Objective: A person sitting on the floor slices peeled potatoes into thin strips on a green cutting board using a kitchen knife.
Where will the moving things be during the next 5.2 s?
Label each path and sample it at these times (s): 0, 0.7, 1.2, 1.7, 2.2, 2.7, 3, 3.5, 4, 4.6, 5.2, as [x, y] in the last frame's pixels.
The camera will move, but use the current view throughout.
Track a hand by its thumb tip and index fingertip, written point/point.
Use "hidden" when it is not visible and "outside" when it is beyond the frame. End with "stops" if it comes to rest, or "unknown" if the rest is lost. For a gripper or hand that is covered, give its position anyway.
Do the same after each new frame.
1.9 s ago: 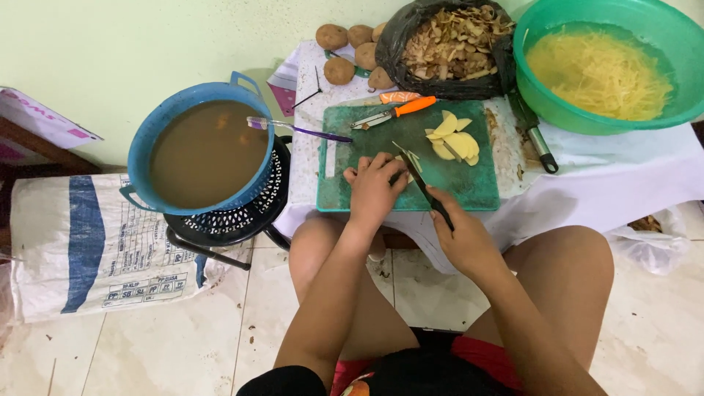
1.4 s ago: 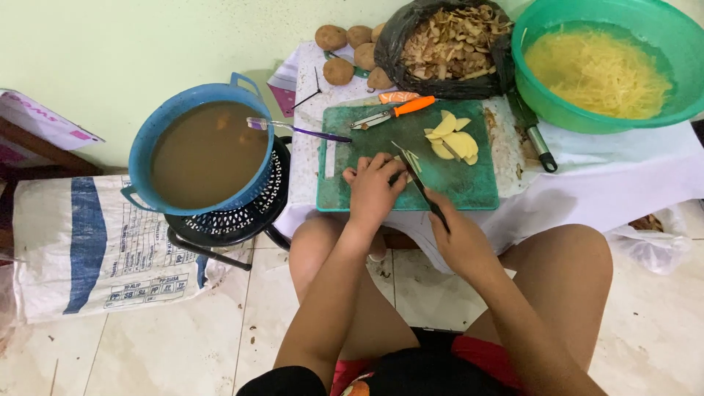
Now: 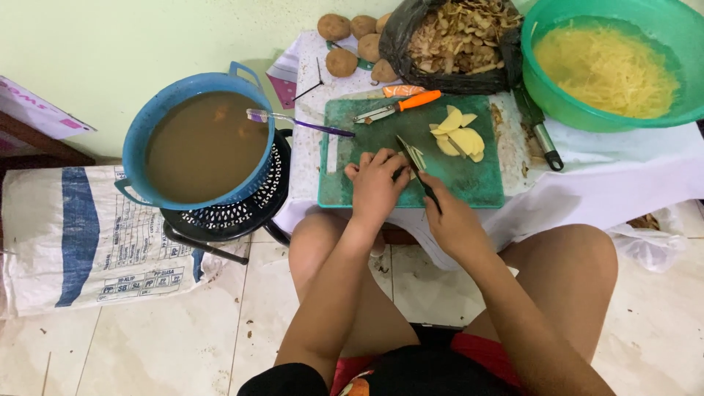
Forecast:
black-handled kitchen knife: [419, 174] [425, 181] [415, 173] [427, 185] [417, 175] [425, 186] [424, 190] [426, 195] [428, 191] [417, 183] [455, 190]
right hand: [428, 195]/[422, 173] [442, 208]/[432, 184] [426, 199]/[421, 175] [438, 208]/[432, 185] [428, 200]/[423, 179] [435, 205]/[429, 183] [438, 213]/[430, 191] [440, 222]/[430, 197] [441, 212]/[433, 189] [429, 206]/[422, 182] [466, 210]/[461, 186]

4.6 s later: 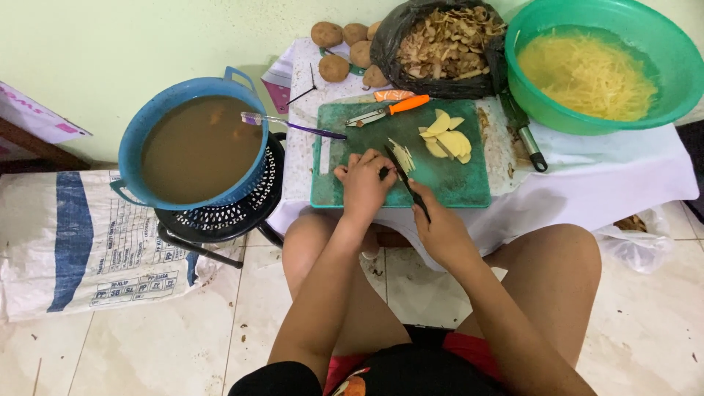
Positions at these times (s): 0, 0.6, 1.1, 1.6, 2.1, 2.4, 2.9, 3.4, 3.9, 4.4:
black-handled kitchen knife: [408, 184] [445, 190] [425, 200] [426, 199] [446, 193] [436, 187] [435, 188] [488, 166] [603, 103] [693, 74]
peeled potato slice: [401, 157] [404, 161] [402, 163] [405, 163] [418, 157] [409, 153] [405, 157] [450, 114] [565, 89] hidden
left hand: [394, 168]/[390, 170] [392, 167]/[392, 170] [397, 173]/[395, 173] [390, 161]/[386, 151] [387, 160]/[386, 151] [391, 166]/[392, 153] [390, 167]/[392, 155] [391, 168]/[380, 142] [397, 176]/[384, 153] [396, 175]/[386, 157]
right hand: [420, 205]/[413, 183] [456, 209]/[452, 186] [432, 211]/[430, 190] [436, 207]/[432, 190] [457, 202]/[451, 180] [441, 193]/[439, 173] [443, 193]/[438, 176] [501, 173]/[498, 151] [601, 99]/[597, 110] [699, 88]/outside

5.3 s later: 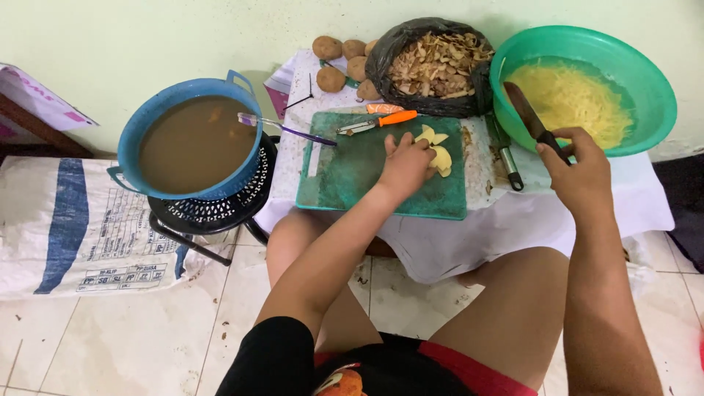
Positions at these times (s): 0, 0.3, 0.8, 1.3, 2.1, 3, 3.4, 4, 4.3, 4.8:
black-handled kitchen knife: [539, 128] [518, 145] [417, 201] [407, 197] [409, 204] [406, 204] [404, 197] [399, 189] [406, 204] [397, 188]
peeled potato slice: hidden [424, 160] [383, 179] stops
left hand: [430, 170]/[428, 160] [424, 151]/[422, 150] [379, 164]/[377, 153] [383, 183]/[387, 181] stops
right hand: [543, 151]/[552, 139] [523, 167]/[534, 155] [426, 219]/[428, 203] [416, 218]/[413, 196] [417, 225]/[413, 202] [415, 226]/[412, 203] [414, 218]/[409, 195] [409, 210]/[404, 188] [415, 227]/[410, 205] [405, 209]/[401, 189]

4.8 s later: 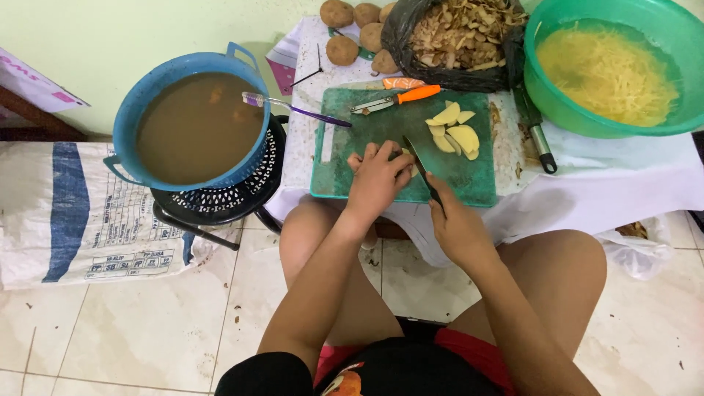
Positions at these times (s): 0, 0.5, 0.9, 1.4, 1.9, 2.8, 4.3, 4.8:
black-handled kitchen knife: [425, 176] [435, 188] [423, 175] [436, 191] [425, 182] [431, 191] [434, 189] [419, 173]
right hand: [435, 200]/[429, 177] [444, 211]/[440, 187] [432, 197]/[427, 175] [445, 213]/[441, 187] [436, 208]/[431, 181] [442, 215]/[436, 187] [445, 214]/[440, 188] [430, 198]/[426, 175]

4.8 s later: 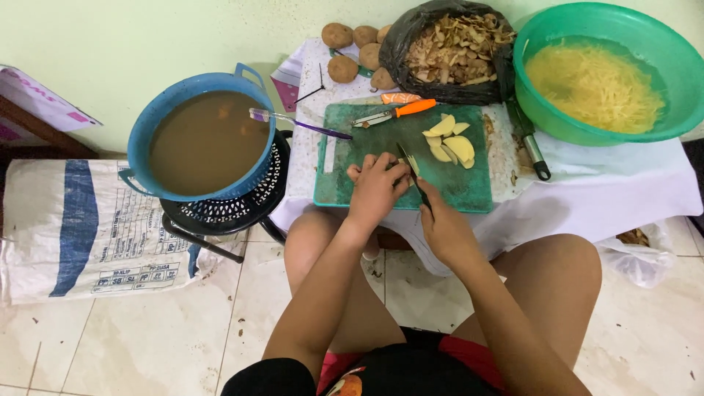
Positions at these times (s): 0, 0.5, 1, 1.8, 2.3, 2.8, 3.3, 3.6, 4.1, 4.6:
black-handled kitchen knife: [416, 180] [430, 195] [418, 183] [419, 188] [430, 201] [417, 184] [426, 191] [422, 194] [427, 207] [424, 197]
right hand: [427, 205]/[423, 183] [439, 217]/[433, 192] [428, 206]/[423, 181] [430, 211]/[425, 186] [438, 224]/[433, 200] [425, 207]/[422, 183] [435, 211]/[430, 187] [432, 217]/[427, 193] [437, 234]/[433, 208] [432, 219]/[428, 195]

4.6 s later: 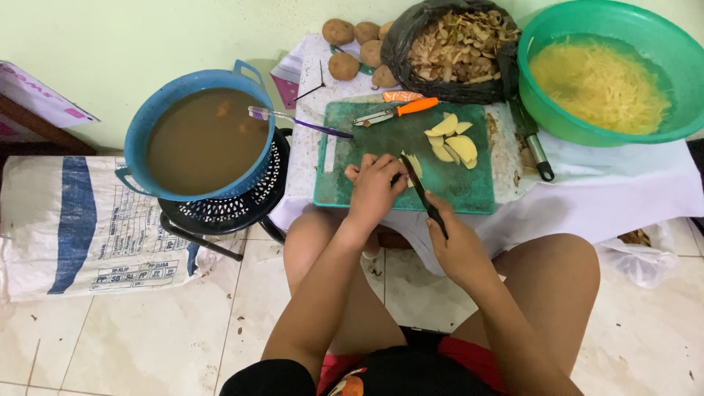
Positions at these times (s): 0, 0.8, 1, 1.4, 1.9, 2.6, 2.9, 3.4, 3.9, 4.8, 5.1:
black-handled kitchen knife: [425, 197] [427, 198] [425, 200] [416, 186] [427, 197] [425, 204] [424, 196] [425, 203] [414, 184] [445, 214] [430, 212]
right hand: [433, 219]/[429, 195] [436, 221]/[431, 195] [433, 224]/[428, 198] [426, 210]/[422, 187] [437, 221]/[432, 196] [436, 231]/[430, 205] [434, 219]/[429, 193] [435, 228]/[429, 200] [423, 209]/[418, 183] [453, 229]/[452, 205] [438, 224]/[437, 203]

